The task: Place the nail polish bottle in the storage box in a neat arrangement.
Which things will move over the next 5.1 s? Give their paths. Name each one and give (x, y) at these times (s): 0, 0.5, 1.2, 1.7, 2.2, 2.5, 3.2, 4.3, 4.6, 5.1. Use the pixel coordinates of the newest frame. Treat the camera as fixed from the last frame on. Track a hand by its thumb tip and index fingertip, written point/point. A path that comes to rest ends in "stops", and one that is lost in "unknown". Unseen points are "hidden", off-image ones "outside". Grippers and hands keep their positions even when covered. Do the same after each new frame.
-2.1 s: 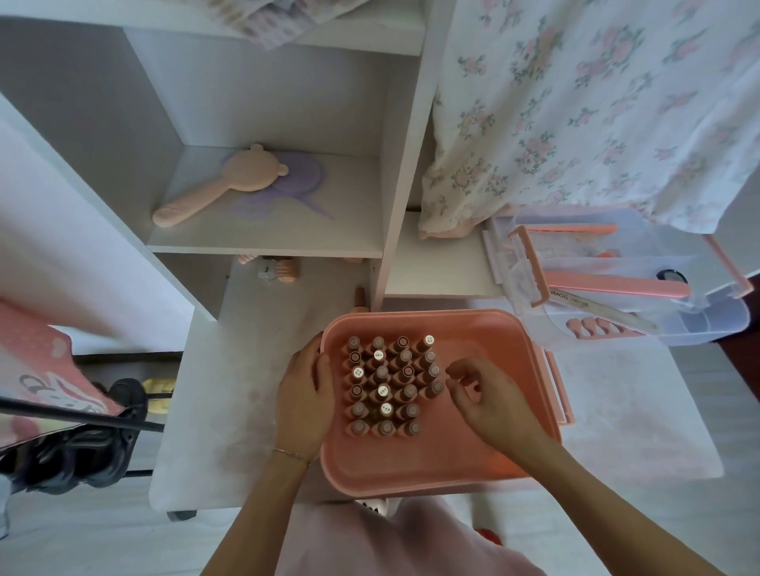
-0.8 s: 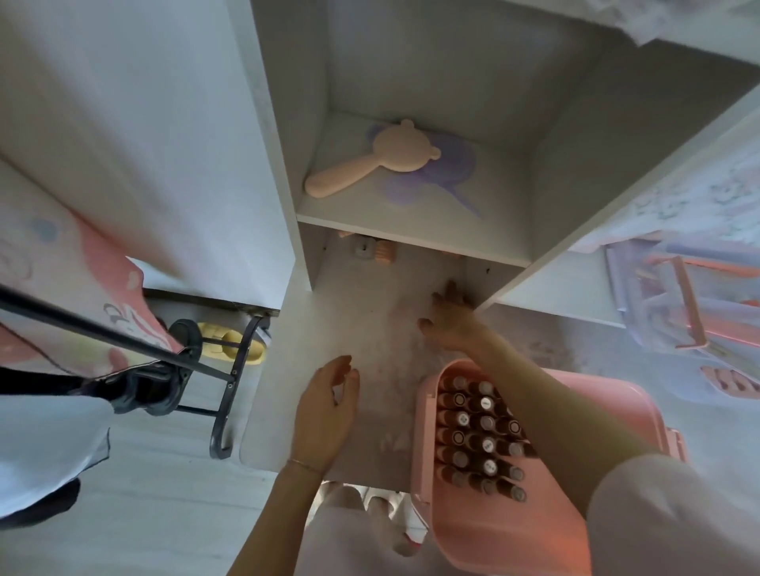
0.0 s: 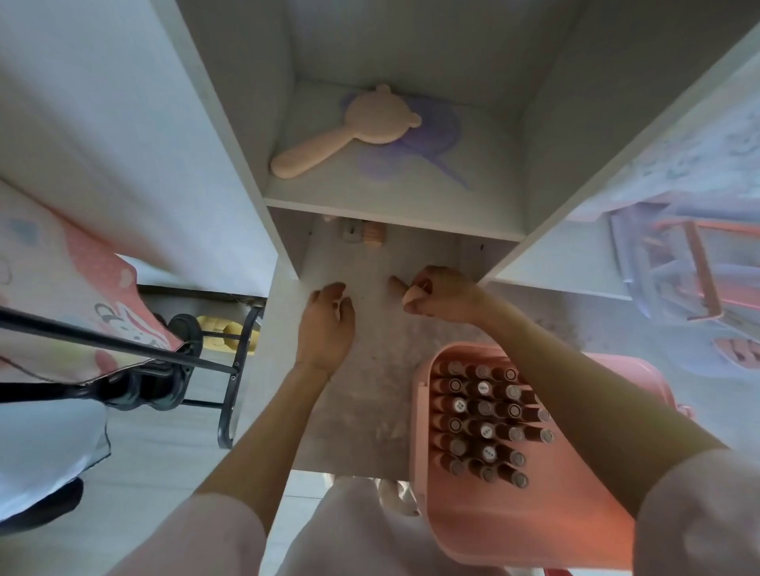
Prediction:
peach nail polish bottle: (407, 292) (446, 287) (469, 311) (553, 429) (564, 444) (536, 460) (550, 471) (537, 456) stops
grey nail polish bottle: (353, 230) (353, 230) (347, 331) (334, 419) (425, 399) (437, 405) (434, 401) (427, 401) stops
left hand: (343, 295)/(341, 280) (370, 269)/(357, 231) (355, 340)/(345, 325) (353, 411)/(356, 394) (454, 416)/(443, 385) (463, 413)/(443, 379) (464, 411)/(447, 394) (456, 405)/(438, 386) stops
right hand: (406, 303)/(410, 300) (447, 295)/(450, 289) (469, 328)/(480, 307) (542, 463)/(543, 429) (551, 469)/(569, 460) (543, 469)/(534, 453) (562, 474)/(552, 456) (553, 463)/(543, 442) (550, 463)/(541, 442) (554, 467)/(544, 448)

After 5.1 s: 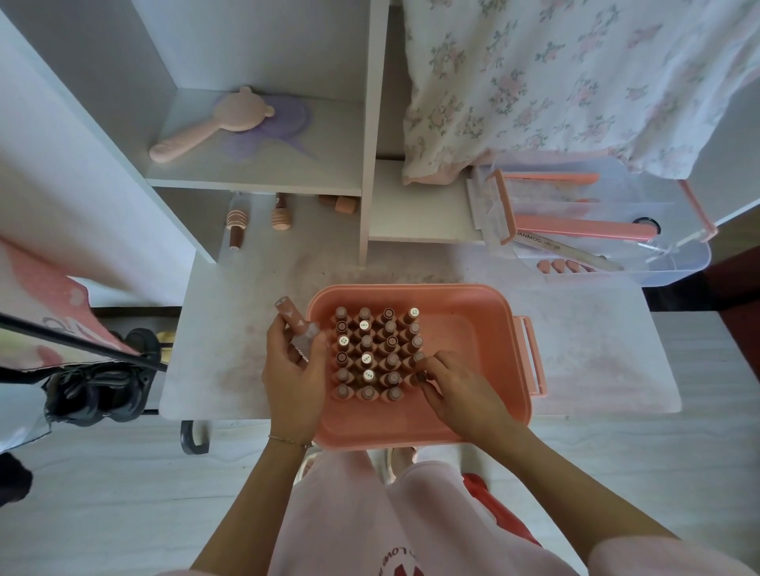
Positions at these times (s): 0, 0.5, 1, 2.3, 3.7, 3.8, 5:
grey nail polish bottle: (298, 328) (306, 328) (383, 366) (425, 397) (419, 396) stops
left hand: (323, 328)/(305, 312) (328, 331)/(309, 303) (389, 379)/(395, 344) (308, 346)/(296, 314) stops
right hand: (420, 378)/(415, 366) (419, 382)/(414, 366) (409, 354)/(403, 335) (423, 390)/(421, 382) (413, 395)/(415, 378) (414, 396)/(414, 377) (421, 399)/(419, 391)

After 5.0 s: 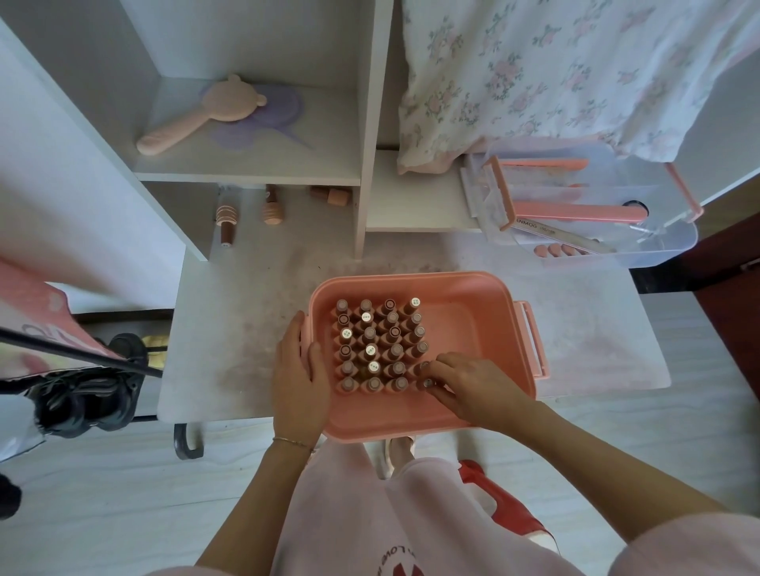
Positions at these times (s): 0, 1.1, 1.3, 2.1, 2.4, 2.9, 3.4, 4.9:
right hand: (427, 387)/(425, 379) (428, 393)/(425, 381) (426, 391)/(424, 379) (421, 407)/(429, 380) (427, 388)/(437, 378) (423, 405)/(429, 380) (423, 388)/(414, 392) (433, 381)/(424, 388)

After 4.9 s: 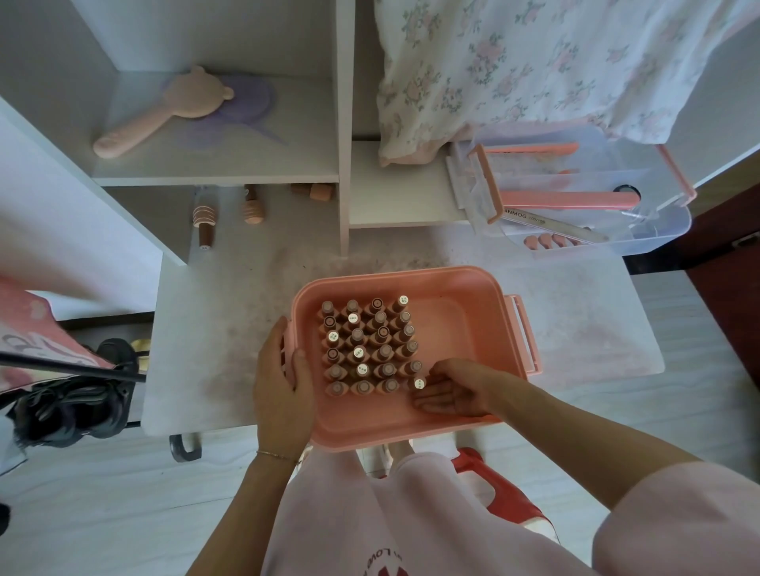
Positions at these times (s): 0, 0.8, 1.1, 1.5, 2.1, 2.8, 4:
striped peach nail polish bottle: (205, 221) (205, 221) (205, 221) (205, 221) (205, 221) (205, 221) (185, 221)
left hand: (296, 348)/(281, 316) (297, 348)/(280, 317) (295, 348)/(280, 317) (296, 348)/(281, 316) (297, 348)/(282, 316) (296, 348)/(281, 316) (219, 255)/(195, 231)
right hand: (426, 379)/(416, 387) (429, 366)/(417, 361) (430, 366)/(419, 362) (423, 363)/(415, 352) (417, 361)/(408, 354) (414, 359)/(406, 349) (250, 202)/(261, 198)

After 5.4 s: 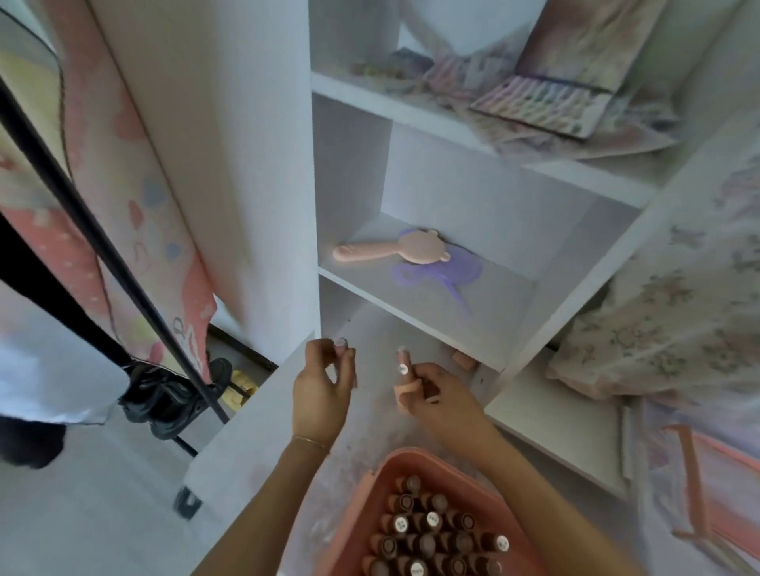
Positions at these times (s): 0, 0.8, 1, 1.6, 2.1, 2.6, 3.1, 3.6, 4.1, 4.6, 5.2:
ribbed peach nail polish bottle: (407, 381) outside outside (521, 570) stops
striped peach nail polish bottle: (341, 355) (384, 455) (381, 458) (383, 462) (383, 459) (382, 461) (385, 459) (468, 550) outside outside outside
left hand: (348, 349)/(338, 353) (396, 448)/(390, 445) (391, 456)/(387, 443) (394, 461)/(389, 448) (393, 463)/(384, 448) (394, 464)/(387, 449) (398, 464)/(390, 441) (460, 533)/(472, 515) (432, 501)/(442, 480) (374, 480)/(384, 462) (376, 479)/(379, 473)
right hand: (399, 384)/(400, 384) outside outside/(517, 567) outside/(510, 553) (506, 574)/(508, 548) outside/(508, 551) outside/(518, 554) outside/(495, 545) outside outside outside

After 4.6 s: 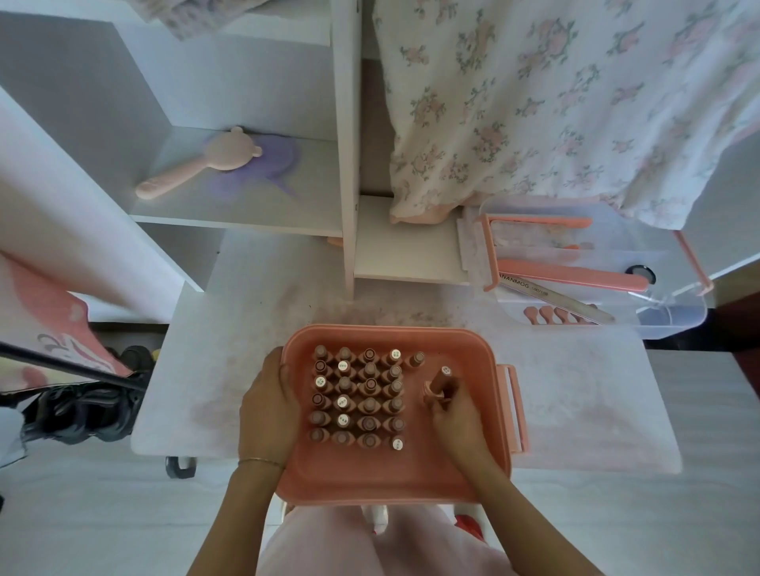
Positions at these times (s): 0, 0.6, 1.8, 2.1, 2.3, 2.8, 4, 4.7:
striped peach nail polish bottle: (439, 385) (422, 379) (417, 376) stops
dark peach nail polish bottle: (335, 241) (335, 241) (335, 241) (335, 241) (335, 241) (335, 241) (268, 290) (360, 360)
left hand: (283, 363)/(290, 348) (283, 362)/(288, 357) (280, 362)/(288, 360) (281, 361)/(291, 360) (282, 361)/(293, 366) (228, 358)/(213, 345) (240, 377)/(199, 359) (224, 343)/(216, 331)
right hand: (427, 392)/(431, 384) (420, 388)/(416, 373) (412, 384)/(418, 371) (421, 384)/(430, 367) (430, 379)/(427, 362) (279, 301)/(274, 277) (268, 291)/(274, 298) (343, 330)/(341, 333)

